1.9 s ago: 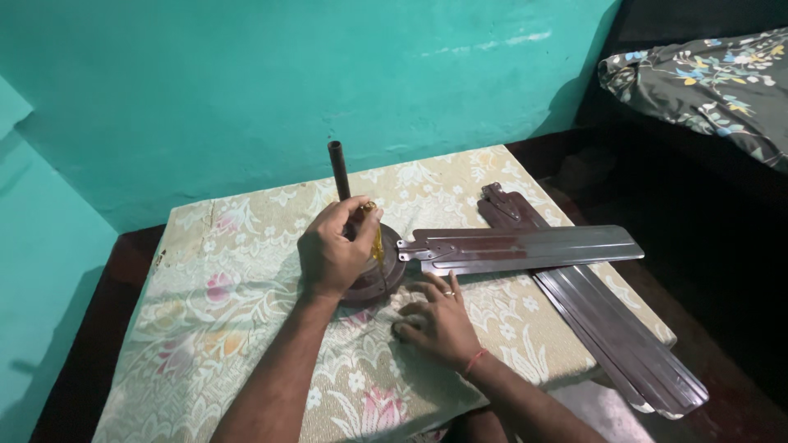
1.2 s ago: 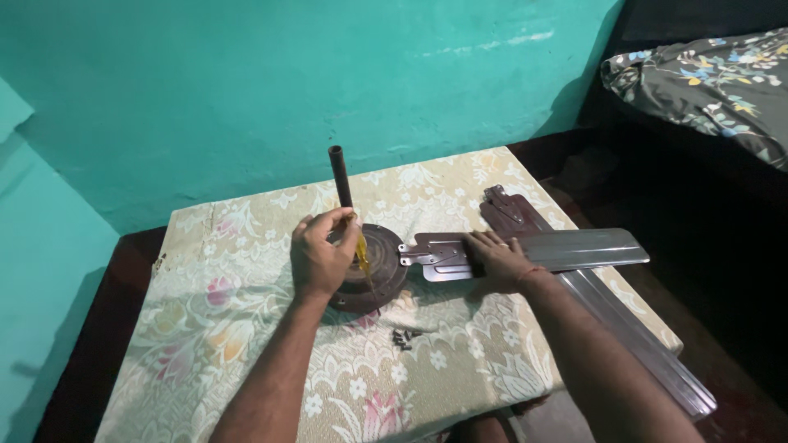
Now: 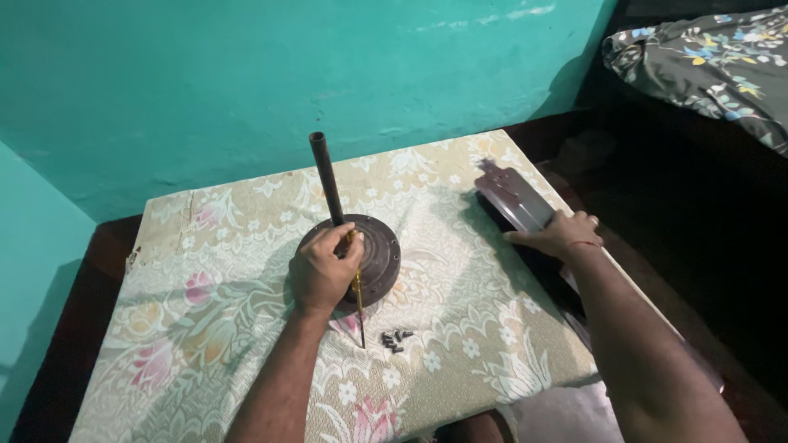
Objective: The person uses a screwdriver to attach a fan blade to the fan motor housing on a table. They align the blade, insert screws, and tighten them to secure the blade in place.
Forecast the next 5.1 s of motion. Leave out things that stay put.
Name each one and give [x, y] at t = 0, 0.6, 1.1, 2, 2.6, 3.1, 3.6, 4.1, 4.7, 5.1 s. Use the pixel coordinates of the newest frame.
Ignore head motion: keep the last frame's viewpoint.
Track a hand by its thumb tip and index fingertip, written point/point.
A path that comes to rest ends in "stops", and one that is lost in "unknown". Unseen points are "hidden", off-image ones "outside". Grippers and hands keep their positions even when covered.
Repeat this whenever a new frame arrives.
yellow-handled screwdriver: [358, 288] [357, 288] [358, 287] [347, 240] [361, 236] [365, 234] [367, 234] [368, 230] stops
maroon fan blade: [566, 261] [571, 261] [584, 292] stops
left hand: [358, 235]/[351, 224] [358, 235]/[351, 225] [359, 236]/[353, 225] [335, 200]/[326, 185] [350, 203]/[339, 186] [354, 203]/[343, 186] [360, 205]/[347, 188] [361, 200]/[348, 185] [364, 198]/[351, 183] [369, 195]/[356, 182]
right hand: [504, 244]/[552, 229] [502, 246]/[560, 213] [404, 253]/[404, 247] [398, 267]/[399, 251] [404, 265]/[401, 245] [402, 264]/[408, 239] [400, 267]/[398, 247] [378, 291]/[396, 242] stops

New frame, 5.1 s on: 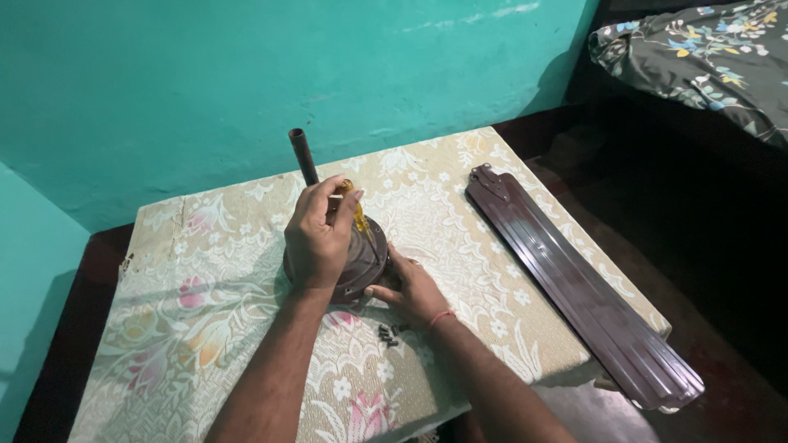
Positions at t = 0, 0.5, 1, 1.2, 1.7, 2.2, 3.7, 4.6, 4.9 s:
left hand: [357, 191]/[344, 178] [352, 193]/[348, 166] [360, 197]/[356, 173] [355, 193]/[357, 169] [361, 193]/[355, 168] [378, 194]/[372, 165] [365, 186]/[363, 168] stops
right hand: [368, 292]/[384, 238] [370, 289]/[387, 236] [368, 288]/[387, 235] [369, 288]/[388, 236] [368, 287]/[387, 234] [371, 284]/[388, 238] [378, 273]/[384, 253] stops

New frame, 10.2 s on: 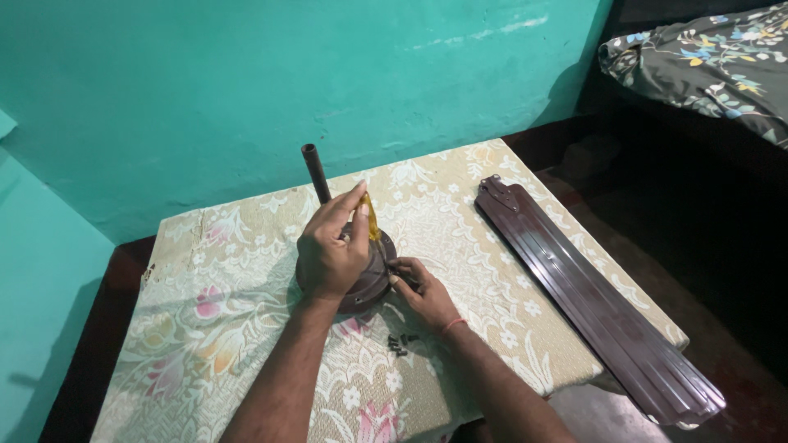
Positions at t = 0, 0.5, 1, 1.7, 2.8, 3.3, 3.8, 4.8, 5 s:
yellow-handled screwdriver: [374, 231] [375, 231] [374, 230] [375, 234] [375, 228] [341, 239] [322, 247] [318, 250] [307, 245]
left hand: [366, 205]/[363, 181] [368, 209]/[362, 188] [371, 210]/[362, 187] [374, 214]/[363, 189] [367, 203]/[361, 183] [329, 211]/[322, 191] [307, 220]/[301, 202] [313, 228]/[308, 205] [303, 221]/[299, 202]
right hand: [392, 280]/[391, 265] [392, 279]/[391, 264] [391, 279]/[390, 265] [390, 281]/[391, 265] [387, 274]/[391, 271] [398, 338]/[401, 331] [400, 266]/[399, 265] [399, 257]/[394, 272] [393, 272]/[396, 287]

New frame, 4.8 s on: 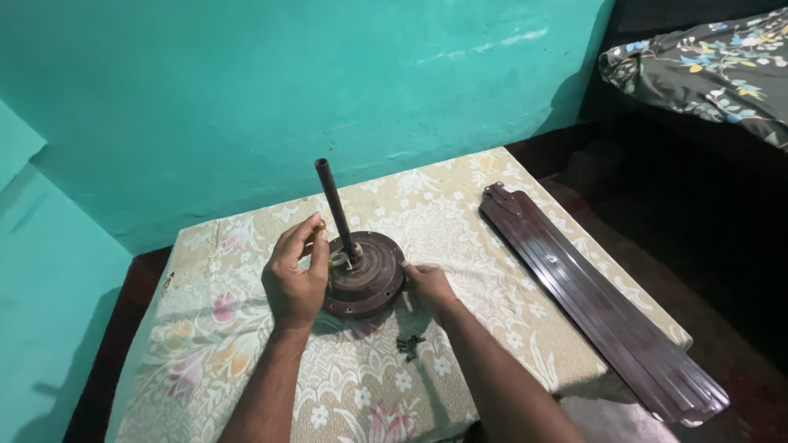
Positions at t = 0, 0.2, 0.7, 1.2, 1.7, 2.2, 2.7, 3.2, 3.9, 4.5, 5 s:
yellow-handled screwdriver: [326, 256] [316, 252] [328, 246] [361, 236] [383, 240] [387, 240] [395, 240] [392, 242] stops
left hand: [321, 235]/[317, 214] [312, 228]/[308, 210] [312, 217]/[305, 198] [345, 213]/[338, 195] [372, 216]/[367, 200] [377, 217]/[376, 196] [390, 218]/[391, 197] [396, 220]/[388, 194] [386, 212]/[382, 194] [378, 213]/[379, 193] [385, 215]/[380, 197]
right hand: [404, 265]/[399, 280] [399, 279]/[402, 294] [395, 281]/[398, 281] [398, 296]/[407, 274] stops

